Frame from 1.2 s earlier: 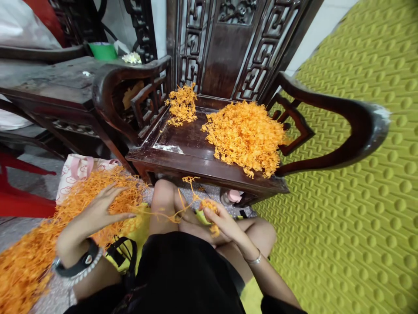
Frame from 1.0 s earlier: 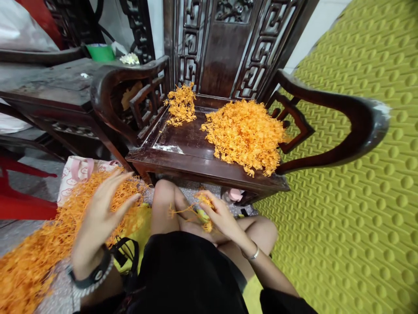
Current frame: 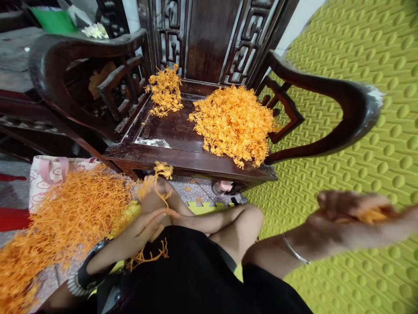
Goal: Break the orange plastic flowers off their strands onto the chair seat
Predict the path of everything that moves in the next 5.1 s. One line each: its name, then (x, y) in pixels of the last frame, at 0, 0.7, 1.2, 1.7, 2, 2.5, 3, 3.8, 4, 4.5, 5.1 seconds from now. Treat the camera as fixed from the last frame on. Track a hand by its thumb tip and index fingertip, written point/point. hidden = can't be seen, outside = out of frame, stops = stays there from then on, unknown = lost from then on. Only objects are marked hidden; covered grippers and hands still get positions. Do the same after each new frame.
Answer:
orange plastic flower strand: (157, 214) (174, 194) (188, 225) (159, 225) (166, 220) (191, 217) (191, 218) (201, 233) (208, 236) (201, 213) (200, 226)
left hand: (166, 215)/(178, 217) (180, 186)/(178, 204) (192, 217)/(184, 232) (163, 207)/(156, 227) (172, 192)/(173, 202) (199, 191)/(198, 198) (194, 190)/(192, 199) (211, 204)/(207, 222) (222, 198)/(219, 219) (206, 190)/(205, 194) (210, 191)/(203, 198)

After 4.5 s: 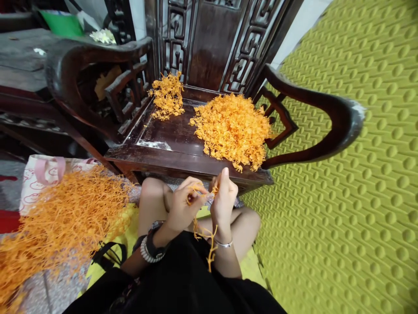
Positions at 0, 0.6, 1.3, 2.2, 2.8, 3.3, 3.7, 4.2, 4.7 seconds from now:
orange plastic flower strand: (204, 214) (203, 227) (200, 233) (202, 238) (208, 241) (202, 231) (202, 220) (194, 233) (192, 235)
left hand: (209, 192)/(207, 195) (214, 192)/(205, 200) (209, 195)/(199, 207) (215, 205)/(211, 214) (214, 206)/(200, 217) (203, 199)/(195, 214) (201, 198)/(194, 211) (197, 202)/(186, 216) (195, 205)/(184, 218)
right hand: (226, 169)/(221, 192) (217, 168)/(218, 191) (235, 165)/(230, 192) (216, 174)/(217, 195) (243, 175)/(236, 195) (211, 185)/(206, 182) (225, 191)/(203, 199) (208, 187)/(207, 202) (204, 189)/(195, 184)

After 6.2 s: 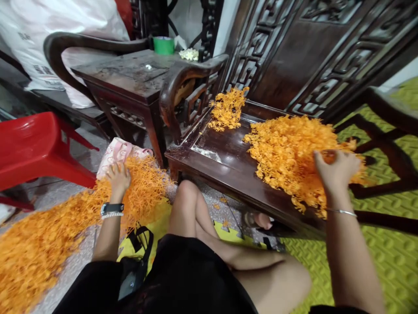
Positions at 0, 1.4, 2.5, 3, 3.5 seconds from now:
tangled bunch of orange flower strands: (227, 109) (225, 102) (196, 160) (210, 130) (224, 103)
left hand: (130, 171)/(125, 164) (178, 178)/(180, 166) unknown
right hand: (316, 150)/(324, 153) (242, 93)/(240, 94) (293, 49)/(287, 59) unknown

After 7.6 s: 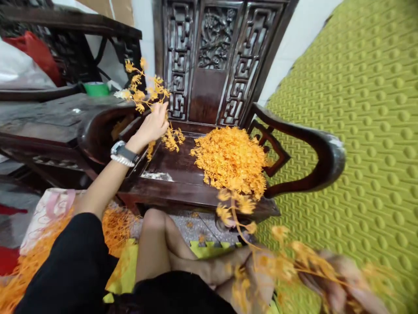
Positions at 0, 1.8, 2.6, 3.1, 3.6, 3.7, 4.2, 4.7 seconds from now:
tangled bunch of orange flower strands: (157, 113) (166, 143) stops
branched orange plastic flower strand: (274, 257) (164, 217) (166, 258) (188, 262) (189, 249) (190, 248) (221, 293) (176, 264)
left hand: (166, 123)/(167, 104) (159, 233)/(147, 252) (158, 219)/(162, 230) (178, 251)/(178, 255) (166, 257)/(166, 243) (175, 258)/(170, 238) (236, 303)/(231, 307) (182, 250)/(186, 252)

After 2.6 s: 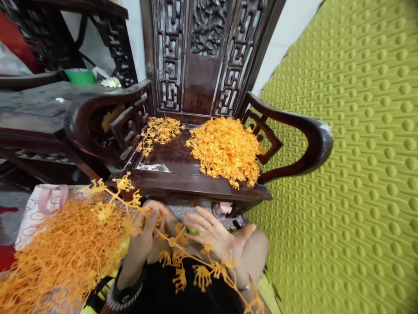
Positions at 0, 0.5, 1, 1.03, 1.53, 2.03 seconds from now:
branched orange plastic flower strand: (167, 240) (188, 243) (188, 232) (189, 230) (219, 266) (177, 245)
left hand: (157, 204)/(162, 215) (178, 235)/(177, 238) (167, 240)/(166, 228) (175, 240)/(170, 223) (233, 273)/(229, 277) (182, 233)/(185, 235)
right hand: (249, 228)/(200, 208) (208, 253)/(206, 214) (206, 215)/(198, 220) (206, 215)/(197, 219) (332, 255)/(295, 256) (348, 155)/(304, 160)

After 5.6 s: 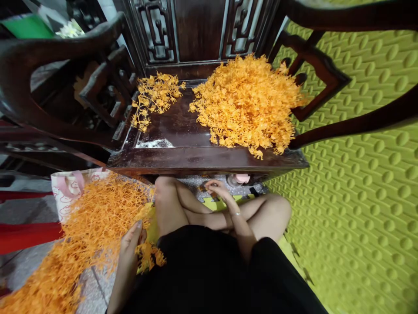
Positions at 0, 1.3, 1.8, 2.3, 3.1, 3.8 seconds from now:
branched orange plastic flower strand: (146, 240) (175, 215) (176, 224) (190, 220) (200, 219) (217, 242)
left hand: (141, 221)/(140, 240) (174, 202)/(177, 209) (175, 209)/(178, 220) (187, 213)/(196, 210) (203, 219)/(211, 214) (219, 227)/(217, 238)

